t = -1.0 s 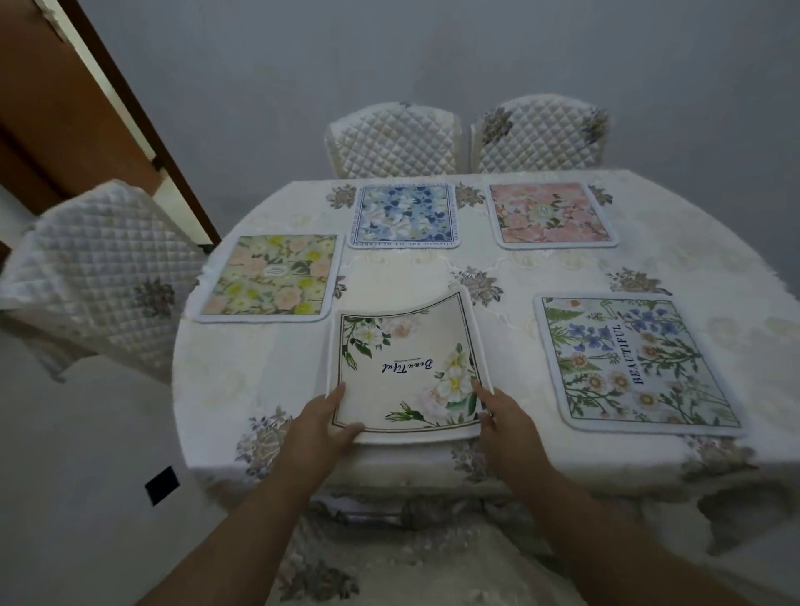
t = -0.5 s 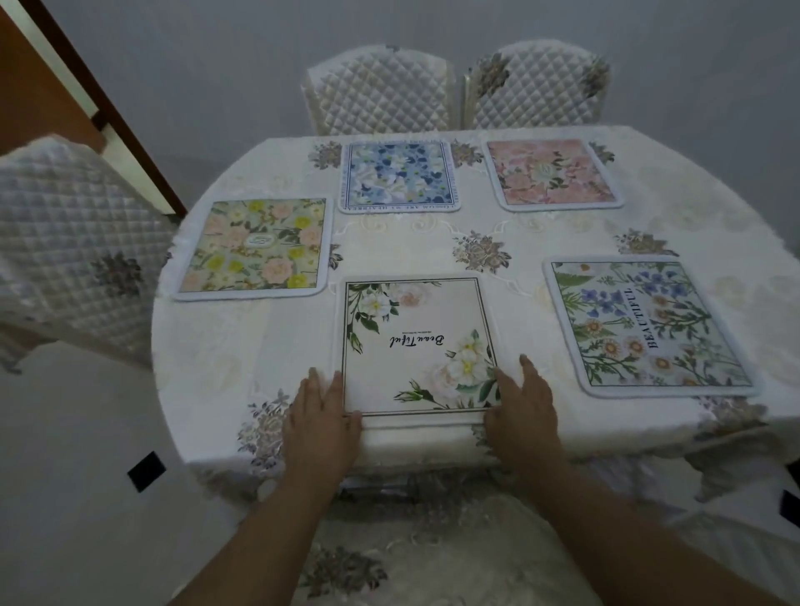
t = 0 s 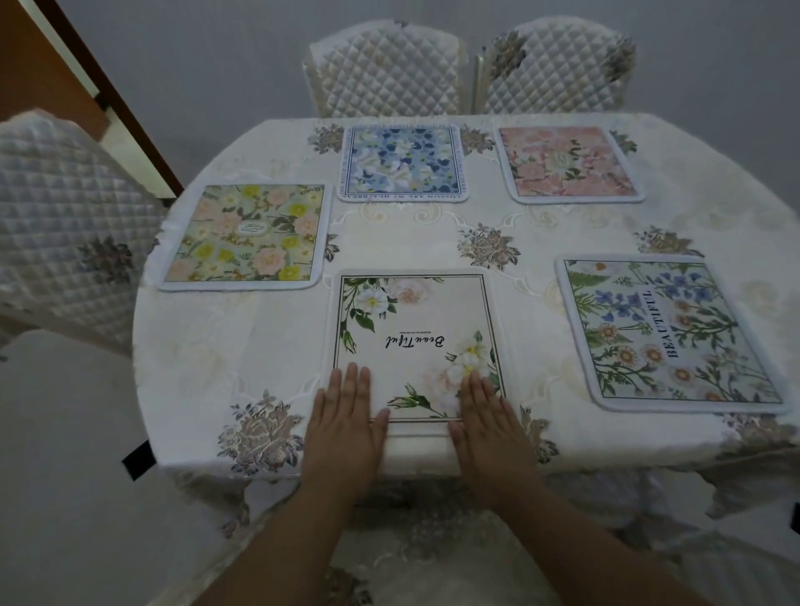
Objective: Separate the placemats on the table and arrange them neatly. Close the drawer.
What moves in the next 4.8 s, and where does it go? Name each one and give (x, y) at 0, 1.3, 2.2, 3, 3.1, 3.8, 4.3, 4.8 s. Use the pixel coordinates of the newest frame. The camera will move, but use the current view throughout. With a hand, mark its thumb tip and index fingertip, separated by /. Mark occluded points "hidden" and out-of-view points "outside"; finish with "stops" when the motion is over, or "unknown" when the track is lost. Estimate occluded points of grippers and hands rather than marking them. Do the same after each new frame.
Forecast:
white floral placemat with black border: (416, 346) (421, 351) (447, 426) hidden hidden hidden hidden hidden
left hand: (383, 410)/(362, 369) (402, 292)/(343, 273) (497, 251)/(446, 152) unknown
right hand: (457, 422)/(472, 380) (459, 292)/(490, 270) (703, 250)/(791, 150) unknown

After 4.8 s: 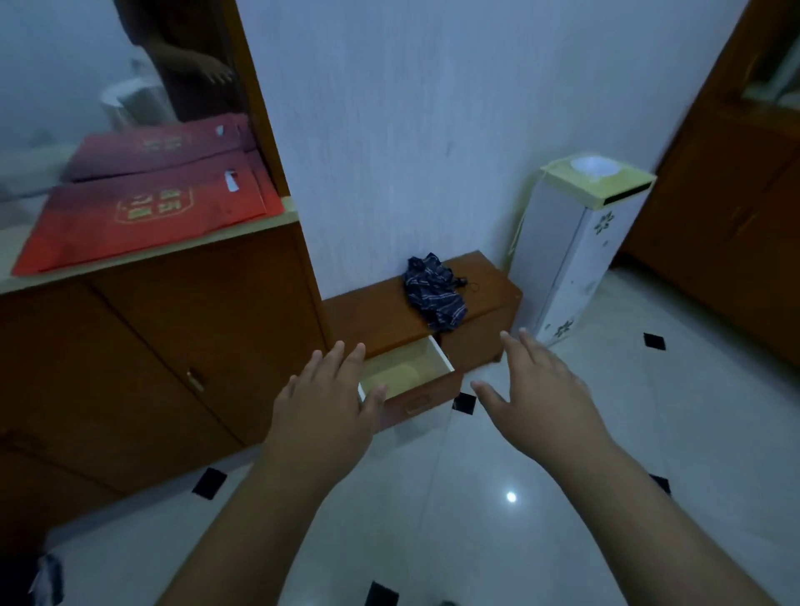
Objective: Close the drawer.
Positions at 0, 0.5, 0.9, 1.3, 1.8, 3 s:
wooden drawer with metal handle: (406, 379) (406, 379) (406, 379) (406, 379) (404, 379) (394, 359)
left hand: (383, 376)/(359, 334) (390, 289)/(372, 272) (401, 271)/(382, 259) (393, 300)/(374, 313) (382, 386)/(387, 394) (393, 363)/(378, 352)
right hand: (474, 377)/(506, 328) (439, 276)/(452, 248) (432, 261)/(439, 240) (422, 294)/(429, 286) (455, 353)/(441, 370) (419, 350)/(423, 335)

